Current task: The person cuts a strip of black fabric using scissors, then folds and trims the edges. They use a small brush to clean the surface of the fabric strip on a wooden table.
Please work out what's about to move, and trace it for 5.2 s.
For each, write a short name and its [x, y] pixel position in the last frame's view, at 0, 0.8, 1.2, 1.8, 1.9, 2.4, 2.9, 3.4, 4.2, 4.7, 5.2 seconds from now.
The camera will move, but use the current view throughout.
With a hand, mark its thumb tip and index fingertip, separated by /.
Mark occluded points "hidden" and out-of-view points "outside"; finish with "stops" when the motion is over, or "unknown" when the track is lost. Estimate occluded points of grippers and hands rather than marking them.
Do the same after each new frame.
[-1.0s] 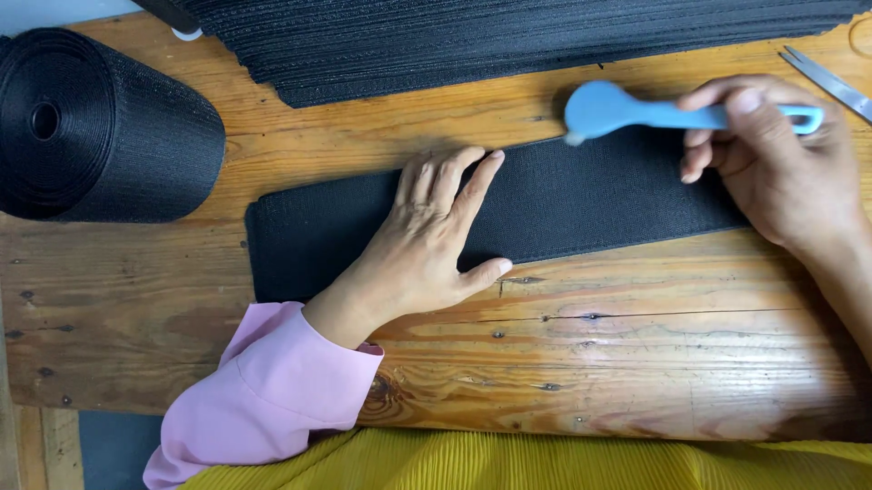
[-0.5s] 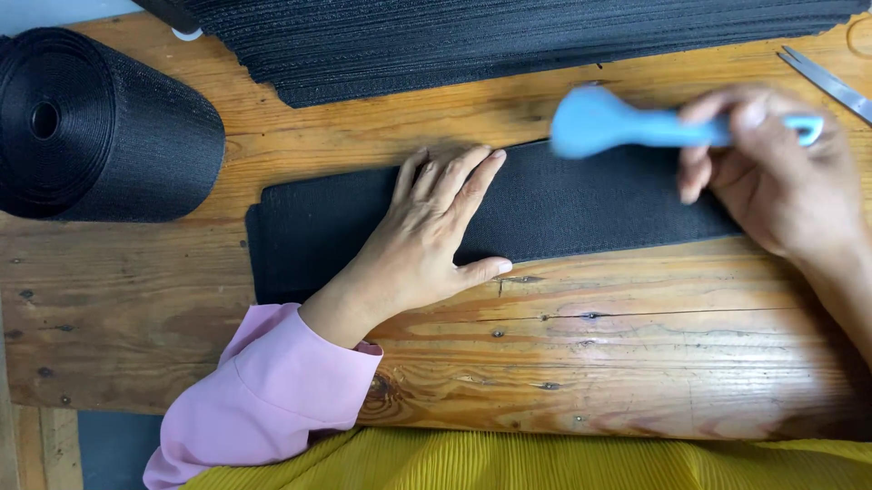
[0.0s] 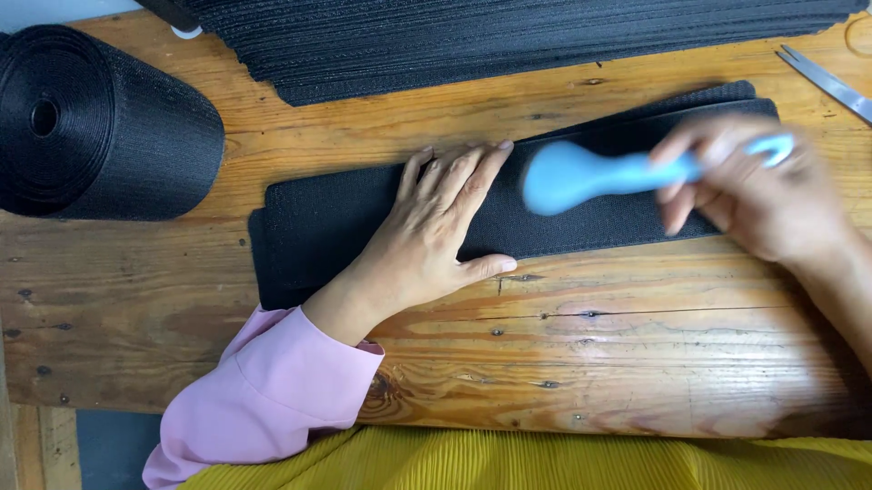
light blue cleaning brush: [643, 170] [691, 119] [685, 107] [641, 160] [678, 106] [658, 118] [687, 91] [693, 104] [632, 169] [644, 130] [654, 144]
small bunch of black fabric strips: [523, 200] [527, 200] [527, 200] [525, 199] [526, 200] [538, 195] [545, 197] [548, 201] [570, 206] [592, 207] [628, 196]
left hand: [517, 264]/[505, 149] [513, 265]/[503, 154] [513, 264]/[503, 154] [512, 262]/[505, 154] [508, 260]/[504, 155] [520, 267]/[499, 132] [514, 269]/[511, 146] [458, 280]/[466, 154] [487, 290]/[490, 156] [505, 293]/[511, 158] [529, 284]/[547, 144]
right hand: [707, 156]/[671, 170] [774, 97]/[713, 105] [756, 95]/[709, 102] [691, 145]/[647, 156] [728, 97]/[686, 105] [706, 121]/[663, 117] [743, 78]/[706, 96] [794, 71]/[747, 94] [685, 150]/[672, 160] [691, 132]/[655, 131] [709, 111]/[672, 133]

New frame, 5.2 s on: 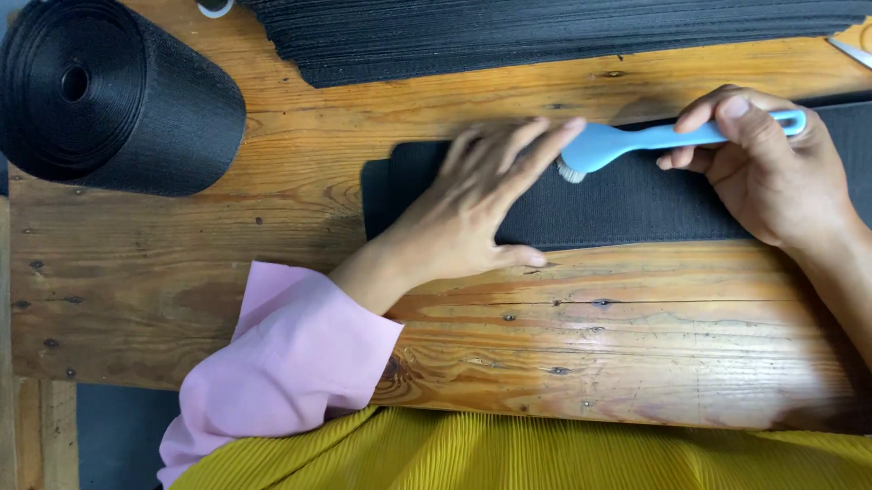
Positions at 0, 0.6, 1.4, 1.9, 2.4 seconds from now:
light blue cleaning brush: [670, 136] [678, 122] [672, 139] [659, 159] [613, 192]
left hand: [543, 273]/[570, 129] [430, 284]/[437, 144] [441, 268]/[466, 173] [441, 262]/[465, 184] [443, 260]/[463, 184]
right hand: [726, 104]/[688, 126] [743, 87]/[700, 111] [729, 101]/[690, 127] [706, 117]/[668, 145] [647, 164]/[620, 188]

